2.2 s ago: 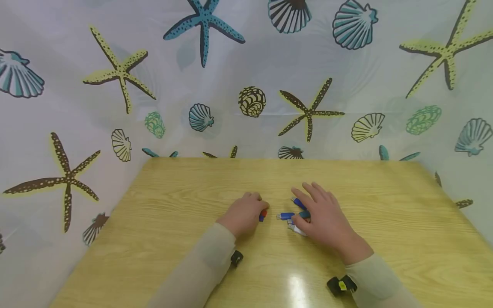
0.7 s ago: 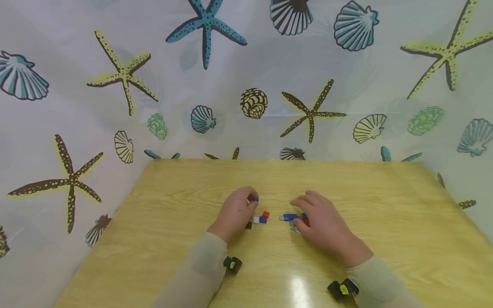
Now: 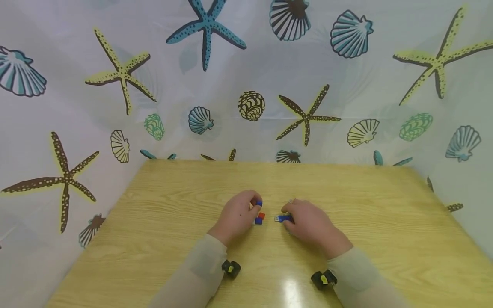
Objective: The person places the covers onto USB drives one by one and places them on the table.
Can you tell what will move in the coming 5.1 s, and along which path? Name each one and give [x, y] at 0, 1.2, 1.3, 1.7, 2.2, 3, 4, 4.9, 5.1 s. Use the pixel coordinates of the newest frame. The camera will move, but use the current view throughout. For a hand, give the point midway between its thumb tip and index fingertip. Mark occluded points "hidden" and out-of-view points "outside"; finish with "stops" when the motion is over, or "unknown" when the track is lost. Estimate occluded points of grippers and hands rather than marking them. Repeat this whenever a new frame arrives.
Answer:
blue USB cap: [259, 203] [262, 204] [262, 205] [262, 206] [264, 207] [263, 207] [268, 213] stops
blue USB drive: [284, 218] [284, 219] [284, 220] [283, 216] [279, 210] stops
left hand: [262, 203] [264, 204] [264, 204] [265, 205] [267, 206] [267, 206] [271, 211] stops
right hand: [283, 214] [284, 217] [285, 217] [283, 214] [280, 209] [279, 206] [274, 208] stops

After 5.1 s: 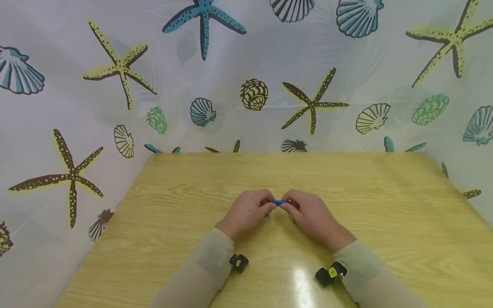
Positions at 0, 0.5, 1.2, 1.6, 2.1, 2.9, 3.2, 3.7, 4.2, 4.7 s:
teal USB cap: hidden hidden hidden hidden hidden [249, 206] [250, 199] [255, 195] [257, 195] [258, 197]
left hand: [276, 204] [276, 203] [271, 199] [261, 195] [258, 196] [253, 204] [253, 199] [259, 194] [261, 194] [264, 196]
right hand: [281, 202] [281, 202] [284, 198] [286, 201] [287, 200] [294, 193] [293, 194] [300, 190] [305, 199] [307, 204]

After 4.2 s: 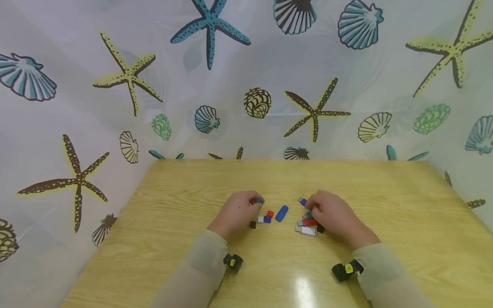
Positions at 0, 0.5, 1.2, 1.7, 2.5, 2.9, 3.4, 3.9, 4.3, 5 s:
teal USB cap: [260, 201] [261, 203] [264, 203] [269, 205] [275, 209] stops
teal USB drive: [309, 215] [311, 215] [312, 212] [300, 208] [289, 210] [287, 213] [285, 214] [283, 213] stops
left hand: [263, 200] [266, 203] [268, 204] [273, 206] [279, 209] stops
right hand: [308, 206] [310, 210] [310, 210] [299, 206] [287, 208] stops

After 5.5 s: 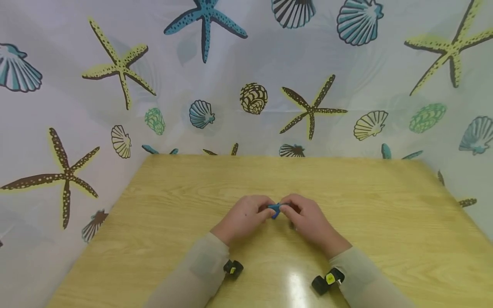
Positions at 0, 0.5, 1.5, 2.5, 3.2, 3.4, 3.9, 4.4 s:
teal USB cap: [272, 207] [276, 203] [289, 207] stops
teal USB drive: [278, 207] [283, 204] [295, 209] stops
red USB cap: [265, 212] [265, 212] [265, 212] [264, 212] [262, 212] [261, 210] [260, 199] [260, 199]
left hand: [276, 210] [272, 207] [262, 202] [268, 210] [263, 212] [263, 209] [264, 198] [263, 197]
right hand: [279, 204] [285, 200] [295, 202] [296, 200] [295, 200] [294, 201] [295, 209] [298, 218]

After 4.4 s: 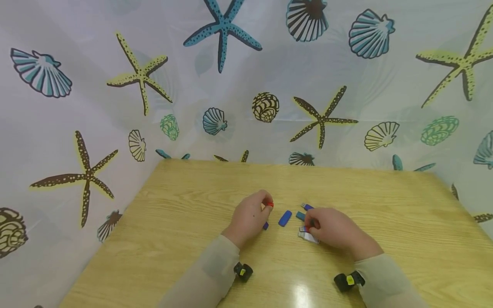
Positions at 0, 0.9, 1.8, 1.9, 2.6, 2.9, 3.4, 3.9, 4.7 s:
red USB cap: [270, 205] [273, 205] [282, 213] [283, 214] [285, 214] [284, 212] [285, 214] [284, 215] [286, 218]
red USB drive: [307, 229] [305, 218] [295, 218] [295, 218] [294, 215] [293, 214] [292, 214] [291, 215] [293, 218]
left hand: [273, 203] [275, 204] [285, 211] [285, 212] [285, 212] [284, 210] [285, 212] [284, 213] [281, 210]
right hand: [307, 225] [300, 216] [293, 215] [292, 216] [292, 212] [291, 213] stops

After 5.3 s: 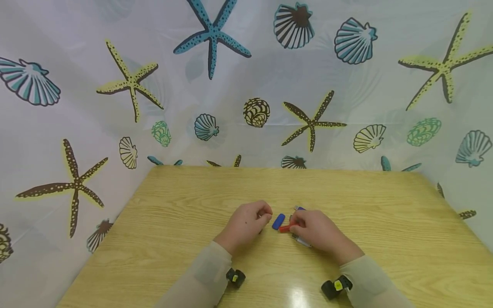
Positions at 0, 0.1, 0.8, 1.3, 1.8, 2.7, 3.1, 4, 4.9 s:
dark blue USB cap: hidden hidden [260, 230] [260, 229] [260, 224] [261, 221] [261, 220] [265, 217] [270, 222]
dark blue USB drive: [300, 209] [300, 209] hidden hidden hidden [306, 216] [304, 217] [288, 217] [282, 224]
left hand: [272, 212] [271, 212] [262, 219] [260, 226] [261, 222] [262, 218] [263, 217] [270, 216] [274, 220]
right hand: [289, 223] [289, 223] [292, 217] [293, 216] [297, 210] [301, 214] [304, 214] [288, 216] [279, 222]

